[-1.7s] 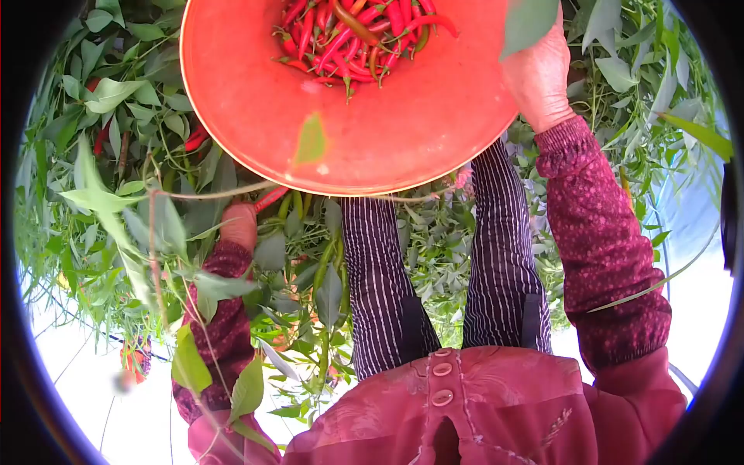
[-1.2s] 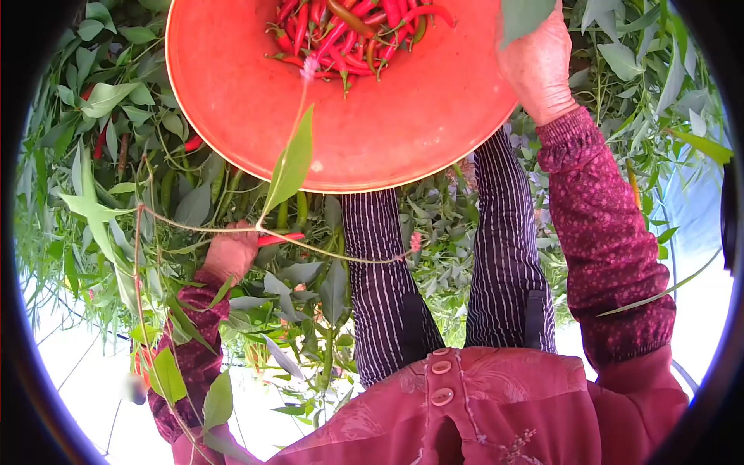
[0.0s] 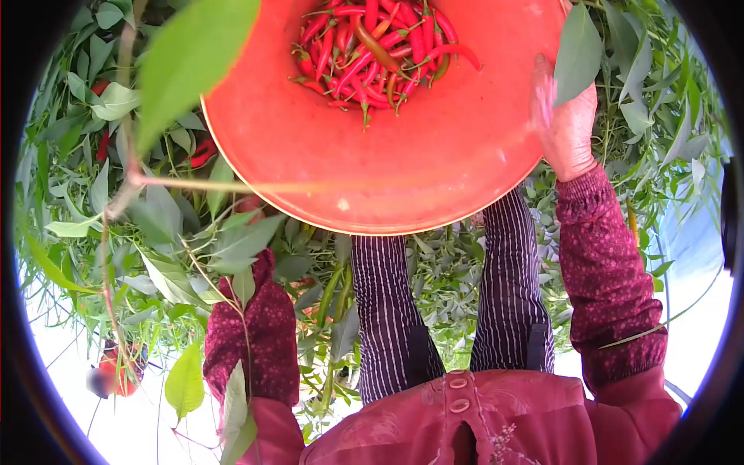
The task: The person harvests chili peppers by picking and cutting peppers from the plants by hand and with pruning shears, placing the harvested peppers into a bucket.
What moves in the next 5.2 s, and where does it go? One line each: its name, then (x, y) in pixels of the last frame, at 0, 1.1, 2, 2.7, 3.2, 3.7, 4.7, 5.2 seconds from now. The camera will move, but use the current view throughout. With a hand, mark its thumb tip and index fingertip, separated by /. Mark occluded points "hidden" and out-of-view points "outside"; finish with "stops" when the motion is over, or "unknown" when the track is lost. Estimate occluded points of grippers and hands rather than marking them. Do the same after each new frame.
orange plastic bucket: (378, 91) (392, 88) (405, 73) (400, 73) (402, 73) (398, 73) (397, 74) (400, 61)
red chili pepper: (203, 152) (203, 152) (203, 152) (203, 152) (203, 152) (205, 152) (185, 240) (159, 242)
left hand: (286, 215)/(280, 207) (279, 234)/(276, 225) (298, 349)/(305, 325) (191, 191)/(197, 182) (192, 166)/(189, 168) (190, 163)/(189, 168) (209, 237)/(201, 231) (193, 274)/(185, 273)
right hand: (551, 49)/(548, 39) (545, 58)/(557, 26) (573, 54)/(565, 21) (540, 74)/(563, 28) (583, 55)/(568, 22) (578, 48)/(568, 17) (561, 59)/(562, 31) (554, 52)/(568, 9)

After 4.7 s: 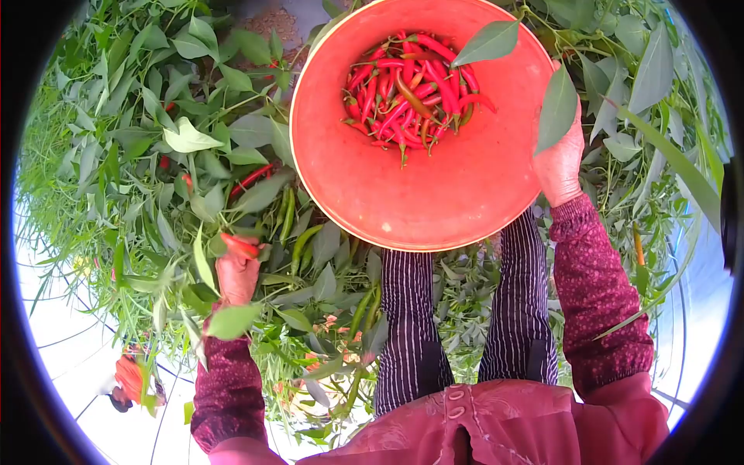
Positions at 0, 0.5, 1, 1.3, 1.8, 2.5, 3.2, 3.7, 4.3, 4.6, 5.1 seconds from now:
orange plastic bucket: (422, 122) (423, 115) (417, 105) stops
leafy weed stem with pink flowers: (174, 291) (174, 291) (146, 216) (192, 295) (170, 323) (196, 333) (193, 346) (180, 328) (162, 318) (157, 316) (156, 297)
red chili pepper: hidden hidden hidden hidden hidden hidden (191, 217) (184, 218) (177, 218) (230, 198) (245, 185)
left hand: (260, 247)/(254, 241) (253, 270)/(245, 269) (199, 205)/(170, 178) (223, 265)/(195, 250) (239, 298)/(210, 252) (208, 251)/(183, 227) (172, 235)/(183, 238) (230, 195)/(228, 180) (182, 252)/(185, 241) (202, 212)/(201, 199) (200, 203)/(207, 192)
right hand: (549, 105)/(551, 79) (531, 106)/(542, 68) (448, 182)/(449, 140) (253, 234)/(241, 215) (208, 230)/(213, 187) (196, 234)/(204, 222) (214, 215)/(222, 216) (226, 216)/(230, 219) stops

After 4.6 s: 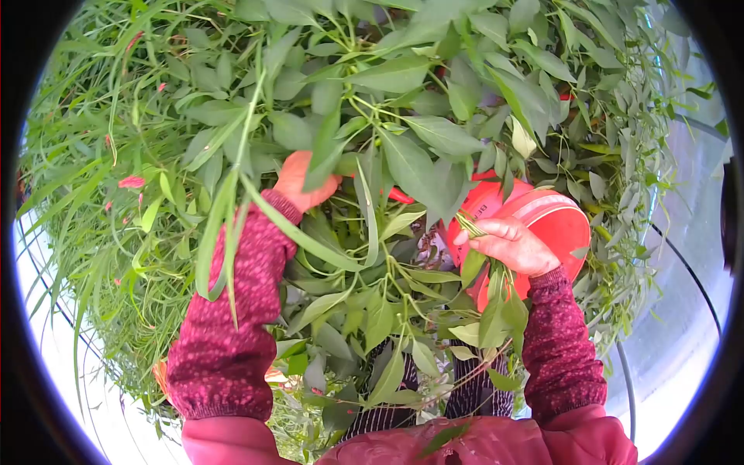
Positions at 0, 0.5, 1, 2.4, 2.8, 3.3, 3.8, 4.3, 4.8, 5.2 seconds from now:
leafy weed stem with pink flowers: (500, 312) (499, 309) (500, 307) (442, 365) (440, 368) (435, 368) (434, 366) (433, 361) (441, 357) (459, 342)
red chili pepper: (378, 189) (377, 185) (377, 181) (548, 283) hidden hidden hidden hidden hidden hidden
red chili pepper: hidden hidden hidden hidden (415, 103) (371, 90) (385, 159) (467, 262) (450, 166) (430, 243)
left hand: (335, 171)/(334, 154) (330, 156)/(333, 150) (344, 172)/(343, 162) (516, 285)/(521, 272) (394, 114)/(405, 100) (365, 112)/(375, 92) (392, 147)/(403, 142) (456, 216)/(471, 207) (444, 149)/(456, 136) (417, 225)/(434, 208)
right hand: (474, 244)/(459, 242) (472, 243)/(456, 239) (470, 241)/(454, 237) (416, 312)/(420, 271) (421, 312)/(422, 273) (412, 315)/(410, 277) (413, 317)/(410, 280) (409, 312)/(406, 277) (416, 305)/(418, 265) (435, 277)/(462, 224)

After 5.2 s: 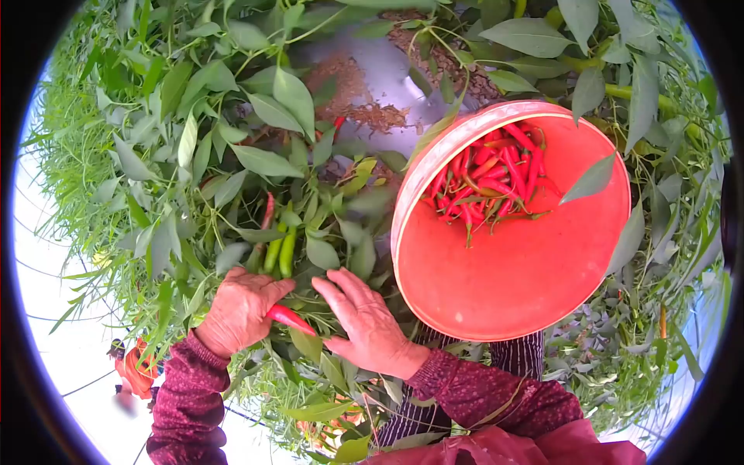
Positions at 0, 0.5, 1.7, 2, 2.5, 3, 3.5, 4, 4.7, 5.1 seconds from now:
orange plastic bucket: (510, 221) (510, 221) (510, 221) (510, 221) (510, 221) (510, 221) (510, 221) (510, 221) (510, 221) (473, 215)
leafy weed stem with pink flowers: (360, 401) (366, 415) hidden hidden hidden hidden hidden hidden hidden (375, 365)
red chili pepper: (289, 319) (282, 276) (361, 117) (388, 114) (333, 175) (362, 168) (330, 178) (310, 189) hidden hidden
dried brown plant stalk: hidden hidden hidden hidden (340, 122) (340, 171) (319, 168) (320, 168) (504, 139) (504, 139)
left hand: (272, 309)/(286, 283) (274, 277)/(286, 251) (354, 135)/(344, 127) (369, 130)/(358, 128) (351, 163)/(342, 134) (342, 180)/(342, 157) (326, 198)/(321, 196) (309, 207)/(292, 194) (417, 217)/(391, 158) (357, 249)/(363, 201)
right hand: (334, 337)/(321, 281) (328, 362)/(305, 315) (344, 366)/(342, 350) (335, 365)/(327, 341) (336, 367)/(323, 329) (337, 371)/(322, 332) (336, 363)/(320, 323) (338, 361)/(322, 322) (342, 359)/(332, 321) (418, 379)/(404, 348)

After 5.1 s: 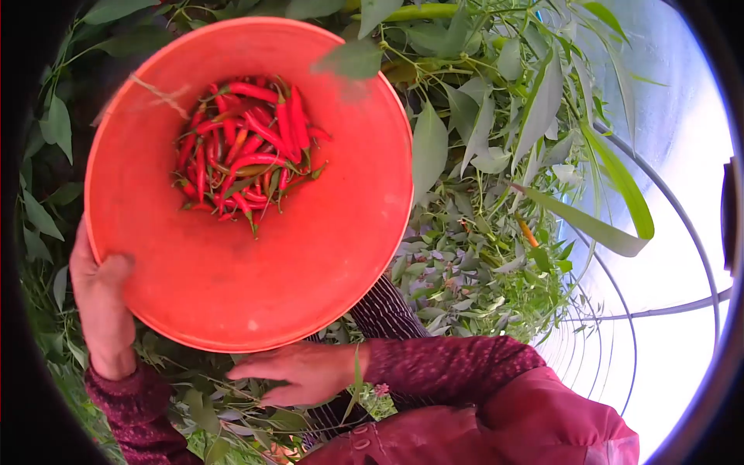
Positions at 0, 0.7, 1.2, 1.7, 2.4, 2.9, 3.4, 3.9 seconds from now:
orange plastic bucket: (249, 184) (104, 186) (113, 185) (124, 185) (117, 183) (109, 193) (120, 180) (115, 182)
red chili pepper: hidden (300, 108) (300, 108) (300, 108) (281, 108) (282, 124) (131, 187) (131, 187)
left hand: (121, 261)/(117, 199) (67, 299)/(54, 268) (67, 286)/(58, 266) (65, 293)/(60, 276) (66, 293)/(62, 275) (62, 287)/(54, 267) (70, 281)/(69, 275) (62, 290)/(58, 271)
right hand: (277, 401)/(239, 371) (319, 333)/(293, 309) (307, 195)/(309, 189) (307, 136)/(304, 127) (286, 110)/(280, 94) (283, 133)/(282, 121) (118, 56)/(121, 60) outside

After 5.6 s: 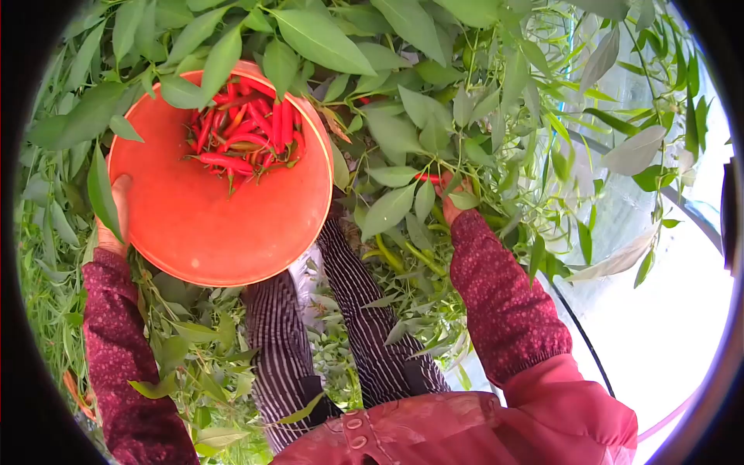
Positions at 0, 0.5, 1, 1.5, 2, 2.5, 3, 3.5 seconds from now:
red chili pepper: (429, 179) (433, 283) (495, 189) (471, 246) (458, 264) (461, 258) (478, 201) hidden
red chili pepper: (364, 100) (364, 100) (364, 100) (364, 100) (385, 103) (414, 109) (456, 119) hidden
left hand: (120, 170)/(121, 152) (125, 173)/(128, 176) (127, 161)/(131, 141) (138, 170)/(120, 125) (417, 136)/(408, 133) (414, 110)/(407, 117) (452, 123)/(451, 122) (153, 110)/(151, 61)
right hand: (450, 172)/(454, 166) (430, 236)/(419, 210) (485, 136)/(481, 125) (470, 198)/(461, 179) (459, 215)/(448, 189) (462, 208)/(451, 183) (500, 154)/(496, 129) (338, 139)/(338, 110)

